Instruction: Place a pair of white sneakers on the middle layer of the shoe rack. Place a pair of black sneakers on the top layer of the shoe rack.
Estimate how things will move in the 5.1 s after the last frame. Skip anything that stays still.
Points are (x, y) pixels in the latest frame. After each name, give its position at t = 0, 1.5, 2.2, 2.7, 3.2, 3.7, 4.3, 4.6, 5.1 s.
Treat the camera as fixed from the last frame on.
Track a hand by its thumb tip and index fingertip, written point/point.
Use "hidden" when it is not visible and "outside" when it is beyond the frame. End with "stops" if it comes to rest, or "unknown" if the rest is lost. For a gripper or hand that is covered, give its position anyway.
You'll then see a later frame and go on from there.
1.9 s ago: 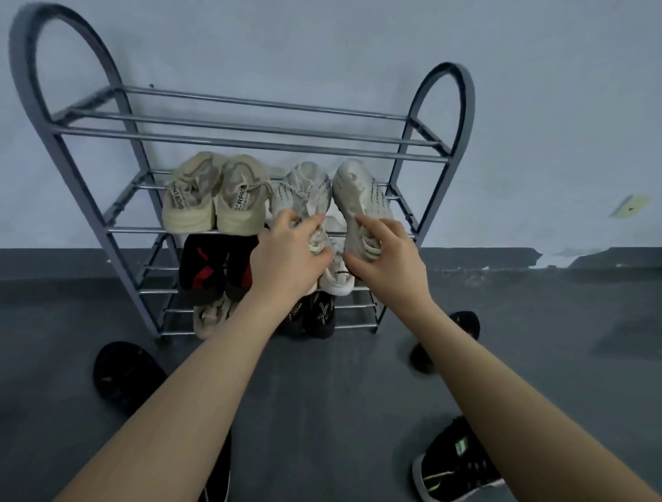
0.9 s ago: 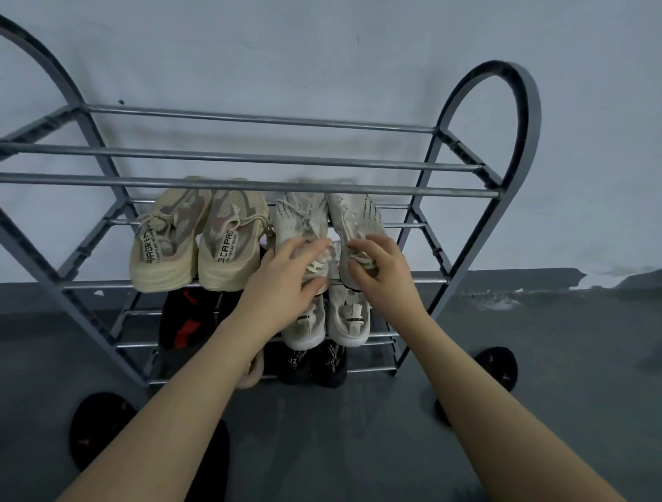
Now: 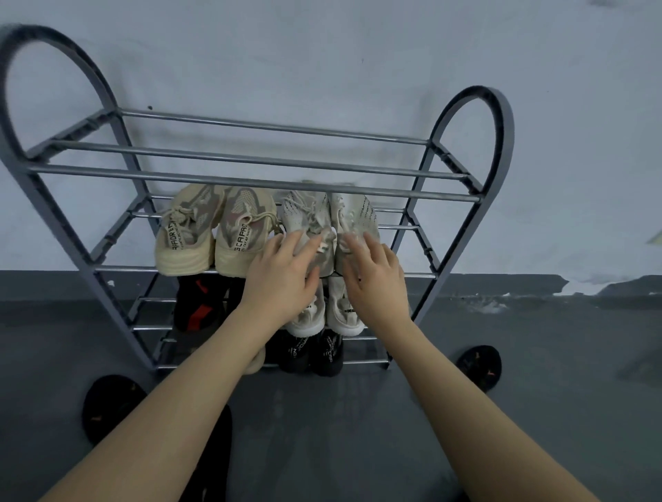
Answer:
white sneaker with green stripes: (306, 226) hidden hidden hidden (307, 252) stops
white sneaker with green stripes: (355, 224) hidden hidden hidden (359, 247) stops
black sneaker with orange marks: (112, 407) (124, 427) (126, 450) (131, 425) (233, 440) (317, 440) (314, 424) stops
black sneaker with orange marks: (476, 370) (476, 370) (476, 370) (476, 370) (476, 370) (476, 370) (476, 370) (476, 370) (466, 378)
left hand: (316, 268)/(315, 242) (132, 457)/(113, 435) (105, 491)/(91, 467) (91, 466)/(85, 442) (200, 473)/(197, 448) (297, 466)/(294, 448) (354, 452)/(350, 432) (419, 428)/(417, 406) (451, 412)/(436, 372)
right hand: (343, 259)/(345, 237) (147, 445)/(156, 422) (120, 473)/(135, 443) (127, 453)/(135, 425) (246, 459)/(249, 442) (333, 466)/(330, 451) (385, 439)/(384, 427) (447, 413)/(453, 400) (453, 395)/(454, 383)

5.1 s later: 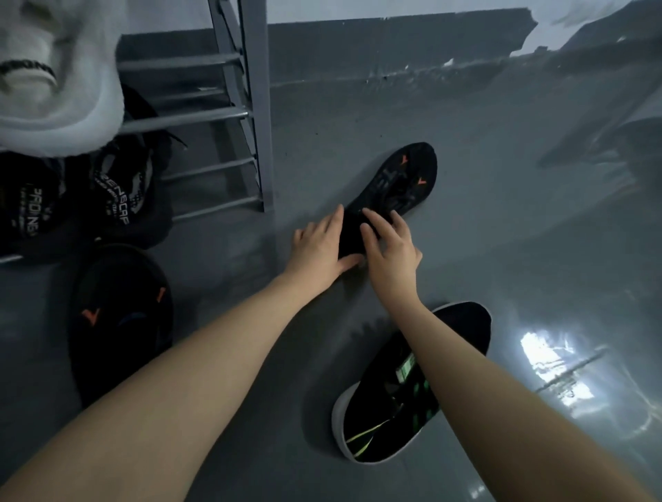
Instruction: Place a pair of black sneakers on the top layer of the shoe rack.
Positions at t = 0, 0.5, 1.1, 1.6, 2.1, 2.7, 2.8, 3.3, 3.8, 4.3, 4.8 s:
black sneaker with orange marks: (119, 323) (119, 323) (127, 344) (129, 350) (82, 378) outside hidden hidden hidden hidden hidden
black sneaker with orange marks: (388, 197) (329, 247) (263, 298) (262, 297) (231, 315) (159, 370) (129, 419) hidden hidden hidden hidden
left hand: (362, 250)/(338, 198) (316, 331)/(287, 277) (180, 443)/(148, 380) (193, 443)/(162, 379) (137, 479)/(126, 422) unknown
right hand: (364, 226)/(366, 208) (322, 300)/(318, 281) (204, 410)/(218, 356) (213, 406)/(222, 341) (179, 441)/(186, 373) outside unknown

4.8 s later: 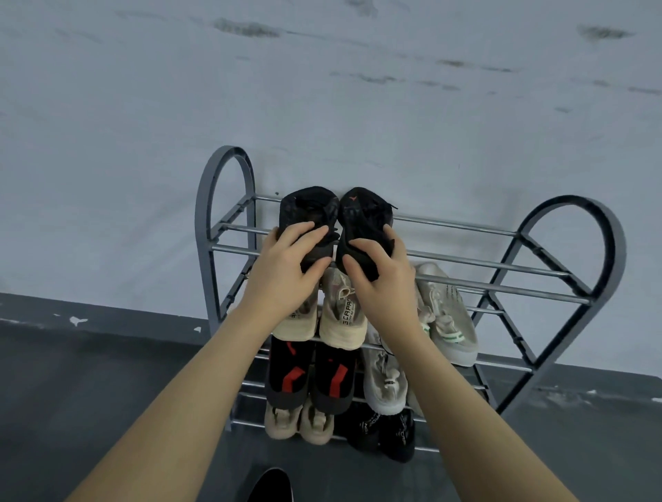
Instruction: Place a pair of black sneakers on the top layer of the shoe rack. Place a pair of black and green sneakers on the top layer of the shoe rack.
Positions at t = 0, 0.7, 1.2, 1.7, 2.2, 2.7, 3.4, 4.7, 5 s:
black and green sneaker: (271, 486) (271, 486) (271, 486) outside outside outside outside outside outside
left hand: (326, 257)/(326, 223) (310, 302)/(302, 264) outside/(268, 474) outside outside outside outside outside outside
right hand: (345, 255)/(348, 242) (355, 310)/(364, 274) (301, 501)/(306, 474) outside outside/(338, 489) outside outside outside outside

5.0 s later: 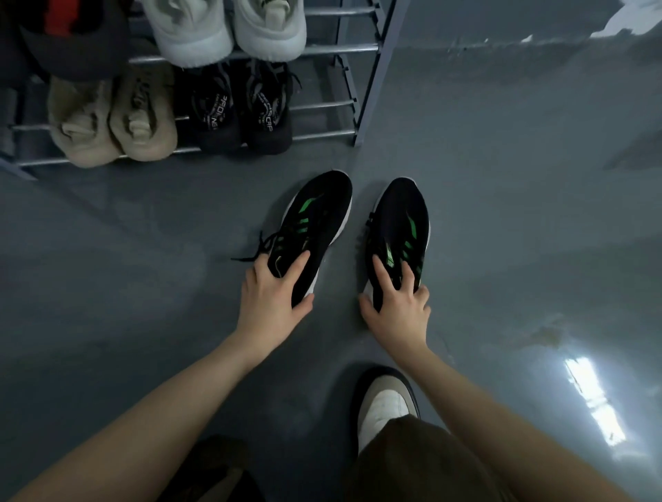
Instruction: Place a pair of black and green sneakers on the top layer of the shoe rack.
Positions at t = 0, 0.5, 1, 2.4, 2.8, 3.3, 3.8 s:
black and green sneaker: (307, 236) (332, 191) hidden hidden hidden hidden hidden
black and green sneaker: (398, 243) (435, 199) hidden hidden hidden hidden hidden
left hand: (310, 295)/(303, 251) (331, 253)/(325, 204) unknown
right hand: (362, 293)/(378, 256) (396, 245)/(413, 196) unknown

